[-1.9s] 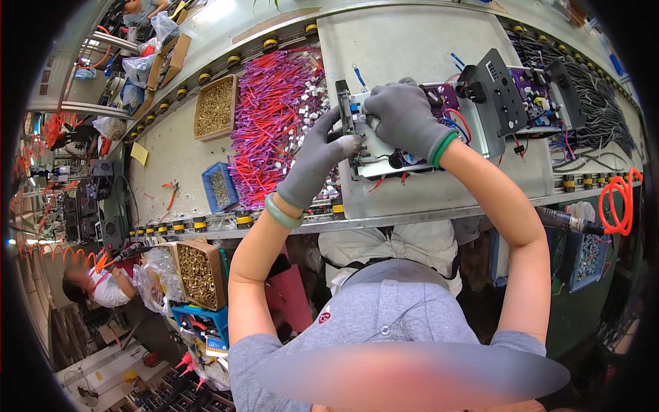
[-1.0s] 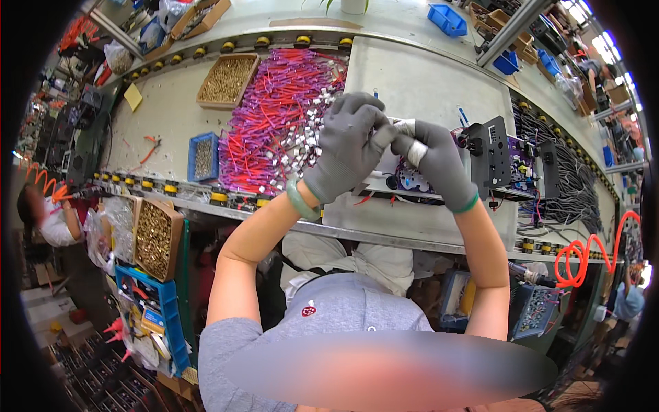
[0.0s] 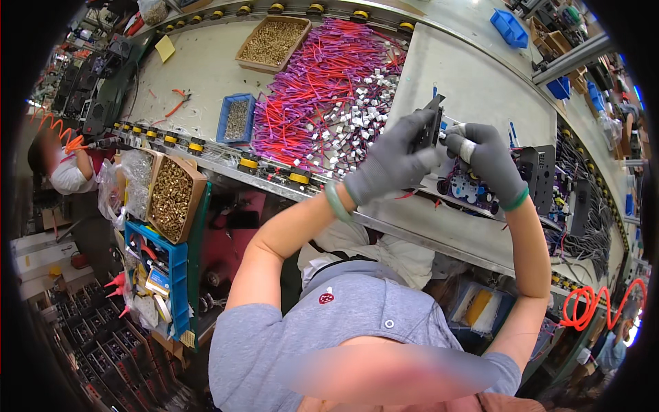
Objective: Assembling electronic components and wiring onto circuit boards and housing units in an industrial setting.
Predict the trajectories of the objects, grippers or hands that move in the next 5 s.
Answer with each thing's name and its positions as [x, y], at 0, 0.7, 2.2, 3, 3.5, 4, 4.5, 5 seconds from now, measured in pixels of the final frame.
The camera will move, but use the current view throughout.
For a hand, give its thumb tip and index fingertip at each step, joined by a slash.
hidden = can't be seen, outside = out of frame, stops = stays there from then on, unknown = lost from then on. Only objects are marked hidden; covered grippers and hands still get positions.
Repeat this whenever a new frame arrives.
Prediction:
thin cable with white connectors: hidden [368, 77] [460, 152] [448, 147] [463, 135] [453, 119] [433, 131] [432, 133]
left hand: [427, 146]/[422, 110] [372, 73]/[369, 70] [463, 146]/[456, 145] [457, 154]/[440, 125] [449, 129]/[467, 120] [446, 119]/[464, 98] [426, 132]/[417, 102] [432, 134]/[424, 103]
right hand: [454, 139]/[450, 141] [525, 162]/[526, 152] [522, 159]/[524, 150] [523, 158]/[526, 151] [455, 146]/[458, 127] [449, 119]/[448, 117] [443, 122]/[444, 120] [443, 126]/[444, 124]

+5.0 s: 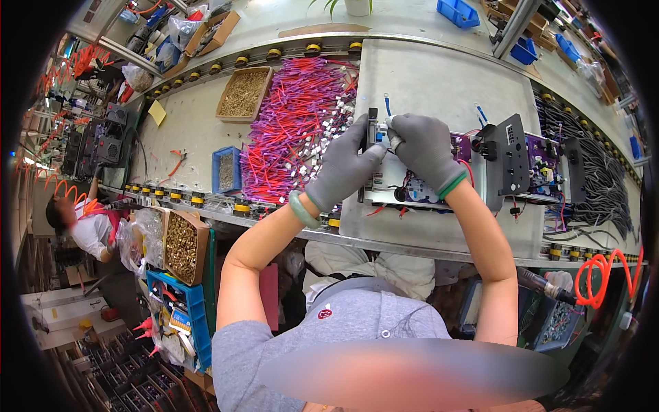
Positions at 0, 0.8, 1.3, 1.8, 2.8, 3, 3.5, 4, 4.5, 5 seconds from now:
red wires with purple terminals: hidden hidden [281, 93] [508, 149] [458, 127] [462, 139] [457, 150] [447, 158] [445, 155] [455, 148]
thin cable with white connectors: [387, 144] [401, 149] [401, 149] hidden hidden hidden hidden hidden hidden hidden
left hand: [380, 146]/[371, 118] [297, 131]/[295, 127] [284, 91]/[283, 91] [477, 146]/[470, 142] [456, 135]/[459, 135] [455, 152]/[455, 144] [450, 160]/[451, 154] [441, 169]/[439, 161] [441, 168]/[436, 162] [446, 163]/[441, 159]
right hand: [397, 134]/[397, 132] [500, 140]/[497, 119] [489, 134]/[487, 112] [485, 148]/[484, 128] [468, 163]/[473, 161] [468, 164]/[473, 163] [464, 170]/[466, 164] [459, 173]/[460, 168] [455, 173]/[454, 168] [468, 167]/[464, 159]

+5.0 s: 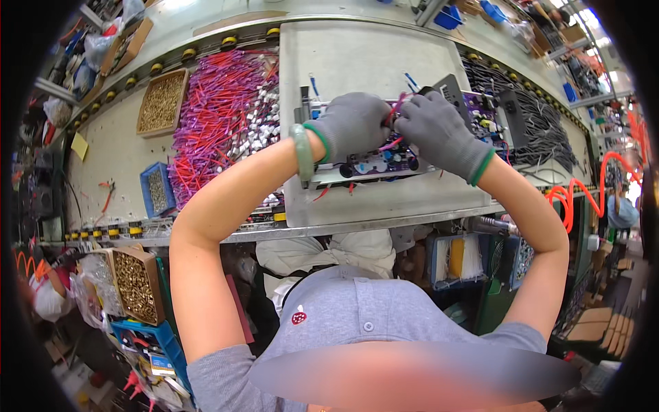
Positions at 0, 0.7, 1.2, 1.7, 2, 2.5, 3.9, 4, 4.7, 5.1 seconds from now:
red wires with purple terminals: [392, 115] [392, 116] [384, 99] [388, 107] [403, 114] [404, 122] [403, 121] [403, 119] [425, 111] [413, 101]
left hand: [386, 131]/[379, 128] [386, 128]/[379, 125] [387, 119]/[381, 116] [383, 127]/[384, 121] [390, 129]/[387, 125] [386, 133]/[382, 122] [385, 130]/[378, 127] [385, 129]/[379, 126] [429, 123]/[429, 115] [405, 114]/[397, 114]
right hand: [408, 131]/[403, 124] [412, 137]/[407, 131] [410, 119]/[413, 117] [408, 121]/[410, 118] [408, 120]/[411, 116] [406, 124]/[409, 116] [413, 114]/[414, 113] [413, 114]/[414, 112] [441, 118]/[441, 105] [427, 114]/[434, 86]

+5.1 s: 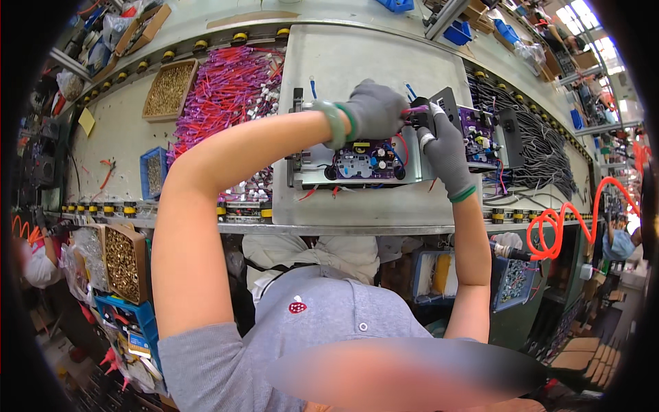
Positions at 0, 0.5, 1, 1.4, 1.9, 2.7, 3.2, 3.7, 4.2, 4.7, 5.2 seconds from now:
metal chassis with purple circuit board: [367, 147] [367, 147] [367, 147] [367, 147] [367, 147] [367, 147] [367, 147] [367, 147] [310, 141] [239, 144] [240, 144]
metal chassis with purple circuit board: [482, 139] [482, 139] [482, 139] [482, 139] [482, 139] [482, 139] [482, 139] [482, 139] [442, 131] [392, 126] [396, 125]
large grey conveyor tray: [375, 118] [375, 118] [375, 118] [375, 118] [375, 118] [375, 118] [375, 118] [375, 118] [348, 120] [306, 120] [315, 122]
red wires with purple terminals: [408, 111] [411, 117] [411, 117] [418, 119] [401, 123] [403, 124] [398, 126] [387, 118] [337, 113] [281, 112] [284, 112]
left hand: [399, 124]/[391, 123] [402, 127]/[400, 124] [396, 130]/[393, 127] [406, 133]/[402, 125] [394, 132]/[388, 128] [395, 122]/[394, 118] [392, 121]/[390, 118] [459, 81]/[453, 75] [355, 112]/[351, 105] [277, 113]/[271, 110] [284, 105]/[281, 103]
right hand: [421, 125]/[431, 99] [425, 129]/[427, 104] [427, 129]/[424, 106] [427, 128]/[427, 107] [423, 126]/[430, 99] [420, 126]/[424, 103] [415, 128]/[420, 103] [504, 119]/[517, 104] [481, 139]/[496, 129] [295, 127]/[315, 120] [300, 130]/[320, 133]

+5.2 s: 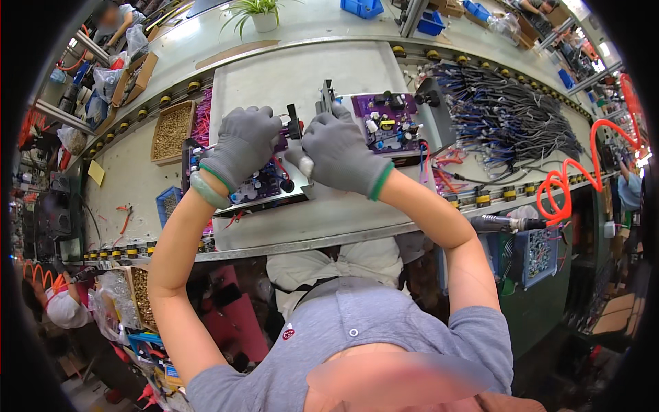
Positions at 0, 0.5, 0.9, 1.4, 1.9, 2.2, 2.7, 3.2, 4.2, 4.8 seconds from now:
red wires with purple terminals: [281, 134] [270, 138] [262, 141] [262, 141] [262, 141] [262, 141] [262, 141] [262, 141] [262, 141] hidden
thin cable with white connectors: hidden hidden hidden hidden hidden hidden hidden [371, 123] [366, 134] [361, 85]
left hand: [281, 128]/[277, 127] [368, 138]/[349, 114] [371, 134]/[353, 117] [355, 134]/[347, 113] [356, 141]/[344, 118] [354, 141]/[344, 117] [352, 143]/[343, 116] [349, 143]/[347, 129] [366, 144]/[363, 143] [365, 90]/[356, 91]
right hand: [299, 148]/[320, 148] [415, 78]/[415, 80] [408, 62]/[403, 48] [404, 83]/[388, 67] [405, 84]/[398, 82] [411, 92]/[407, 90] [409, 94]/[406, 90] [412, 136]/[407, 121] [376, 139]/[370, 124] [366, 130]/[365, 124]

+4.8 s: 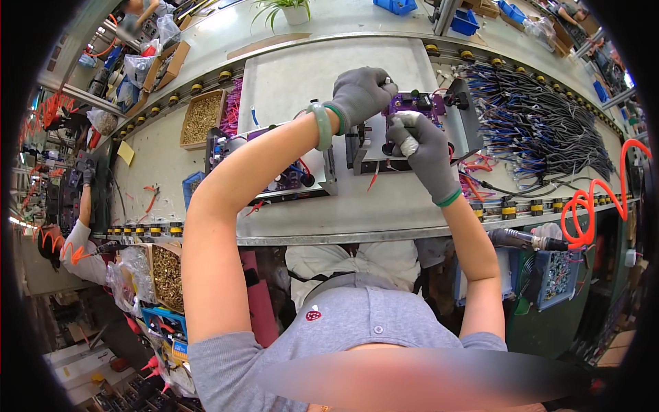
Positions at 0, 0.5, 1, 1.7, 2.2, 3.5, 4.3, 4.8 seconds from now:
thin cable with white connectors: [389, 82] [381, 82] [383, 84] [385, 84] [383, 84] [380, 102] [363, 100] [365, 98]
left hand: [393, 88]/[385, 89] [390, 85]/[383, 90] [392, 88]/[383, 92] [393, 89]/[382, 91] [390, 90]/[381, 91] [374, 106]/[371, 98] [352, 104]/[350, 113] [356, 99]/[349, 109]
right hand: [392, 129]/[391, 123] [372, 150]/[382, 146] [376, 151]/[384, 145] [393, 153]/[392, 148] [382, 148]/[384, 143] [372, 112]/[371, 103] [374, 117]/[372, 113] [369, 117]/[369, 117]

